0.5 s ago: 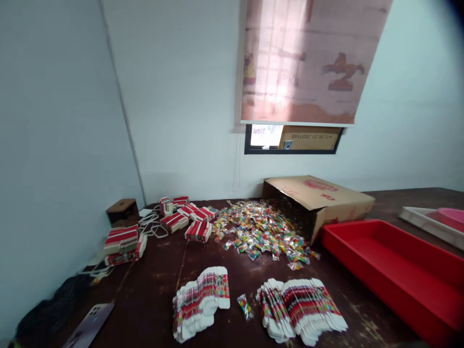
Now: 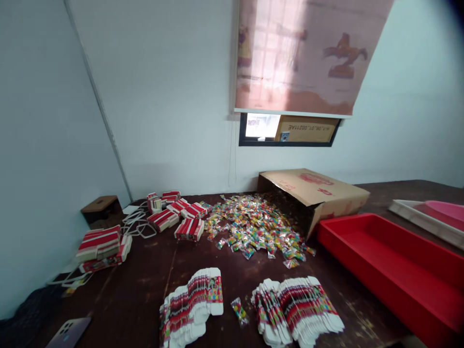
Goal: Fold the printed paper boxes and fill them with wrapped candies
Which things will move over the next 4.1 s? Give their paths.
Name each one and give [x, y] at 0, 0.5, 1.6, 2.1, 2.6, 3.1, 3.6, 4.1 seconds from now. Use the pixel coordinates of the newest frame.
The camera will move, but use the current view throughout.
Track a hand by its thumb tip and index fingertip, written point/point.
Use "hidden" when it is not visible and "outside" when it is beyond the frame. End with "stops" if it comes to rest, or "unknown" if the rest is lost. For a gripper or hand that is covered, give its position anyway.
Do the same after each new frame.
printed candy box: hidden [169, 273] [174, 241] [173, 241] [174, 244] [176, 240] [167, 254] outside
pile of wrapped candies: [255, 227] [255, 227] [253, 223] [252, 222] [258, 228] [255, 239] [254, 235] [262, 239]

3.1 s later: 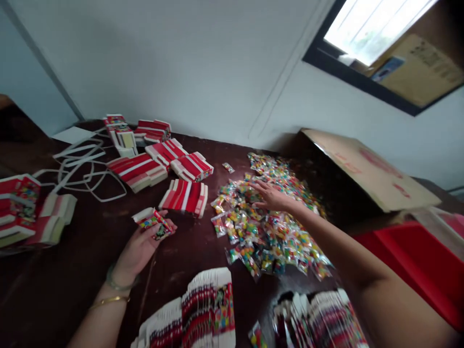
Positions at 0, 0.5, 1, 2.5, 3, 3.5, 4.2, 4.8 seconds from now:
printed candy box: [155, 224] [126, 306] outside hidden hidden hidden hidden hidden
pile of wrapped candies: [267, 217] [290, 236] [310, 260] stops
left hand: [160, 225]/[164, 212] [141, 321]/[151, 276] outside unknown
right hand: [255, 205]/[253, 185] [293, 296]/[283, 277] outside unknown

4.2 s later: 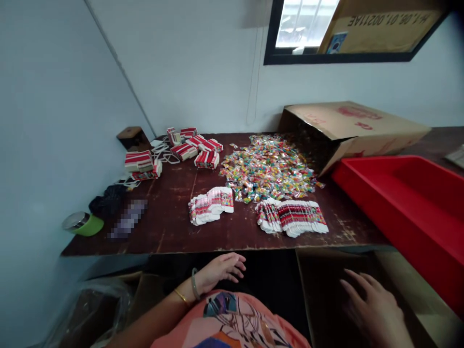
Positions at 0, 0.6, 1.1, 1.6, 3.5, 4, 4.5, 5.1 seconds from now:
printed candy box: [228, 199] [226, 200] [226, 244] [228, 255] [236, 264] [225, 261] [225, 256] [225, 241]
left hand: [239, 257]/[245, 262] [214, 247]/[224, 252] [234, 259]/[236, 252] [238, 271]/[235, 265] [230, 263]/[231, 268] [225, 251]/[231, 257] [227, 250]/[229, 253] [227, 236]/[223, 231]
right hand: [338, 274]/[337, 268] [230, 211]/[227, 212] [229, 246]/[227, 241] [224, 263]/[228, 267] unknown

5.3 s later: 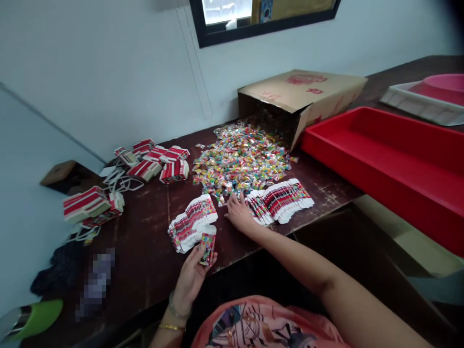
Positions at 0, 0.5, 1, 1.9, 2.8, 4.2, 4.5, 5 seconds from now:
printed candy box: [207, 246] [225, 256] [230, 270] [235, 262] hidden hidden hidden hidden
printed candy box: hidden [208, 210] [208, 210] [208, 210] [208, 210] [215, 253] [223, 256] [224, 264]
clear-wrapped candy packet: [233, 198] [243, 250] [236, 259] hidden hidden hidden hidden hidden
left hand: [207, 250]/[207, 246] [229, 261]/[230, 251] [234, 287]/[236, 263] [235, 263]/[241, 258] [218, 243]/[224, 238] [228, 261]/[231, 260] [237, 266]/[238, 271] [233, 256]/[232, 265]
right hand: [225, 214]/[224, 204] [250, 250]/[244, 244] [238, 255]/[239, 259] [234, 261]/[227, 256] [273, 237]/[269, 234] [226, 244]/[213, 233] [226, 259]/[222, 249] [229, 258]/[227, 257]

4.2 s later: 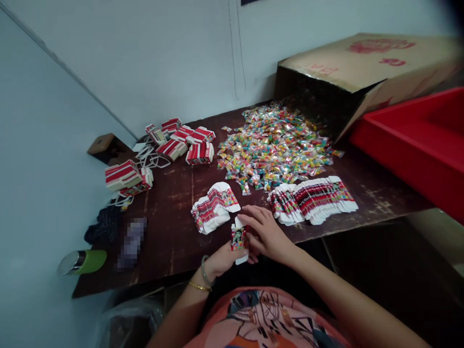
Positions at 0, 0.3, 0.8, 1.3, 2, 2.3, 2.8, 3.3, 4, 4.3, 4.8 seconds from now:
printed candy box: [239, 240] [247, 244] [249, 252] [263, 272] [248, 274] [243, 277] [210, 245] [254, 242] [257, 255] [256, 254] [253, 253]
clear-wrapped candy packet: [245, 189] [245, 189] [245, 189] [245, 189] [245, 189] [245, 189] [247, 209] [258, 225] hidden hidden hidden
left hand: [252, 250]/[254, 249] [261, 257]/[261, 261] [257, 246]/[253, 253] [261, 268]/[262, 259] [244, 263]/[248, 244] [246, 272]/[247, 250] [210, 247]/[207, 243] [258, 254]/[256, 239] [263, 257]/[265, 248] [249, 240]/[263, 250] [247, 238]/[262, 247]
right hand: [250, 233]/[238, 220] [249, 247]/[246, 237] [255, 247]/[251, 246] [268, 260]/[264, 255] [245, 260]/[241, 260] [251, 280]/[239, 271] [246, 231]/[244, 213] [261, 223]/[261, 224] [261, 242]/[255, 246] [268, 242]/[266, 241] [265, 246]/[258, 239]

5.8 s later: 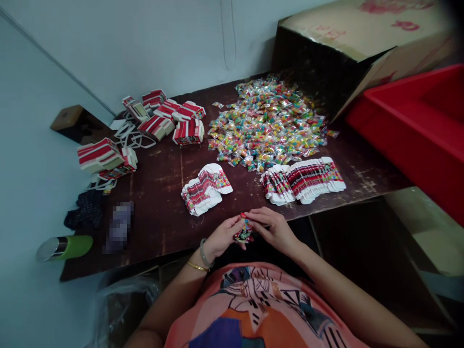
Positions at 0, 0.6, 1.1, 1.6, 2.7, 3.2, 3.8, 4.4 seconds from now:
printed candy box: [222, 180] [219, 180] [225, 216] [237, 231] [248, 255] [234, 253] [222, 218] [245, 225]
clear-wrapped candy packet: hidden hidden hidden hidden hidden [264, 162] [252, 183] [249, 209]
left hand: [248, 223]/[254, 219] [220, 214]/[227, 211] [231, 220]/[234, 212] [251, 239]/[244, 242] [246, 251]/[248, 226] [230, 258]/[240, 237] [229, 222]/[227, 214] [251, 238]/[250, 220]
right hand: [251, 223]/[243, 215] [231, 200]/[224, 189] [234, 222]/[227, 216] [241, 235]/[241, 237] [250, 241]/[242, 241] [248, 179]/[251, 170] [241, 197]/[246, 180] [253, 206]/[252, 207]

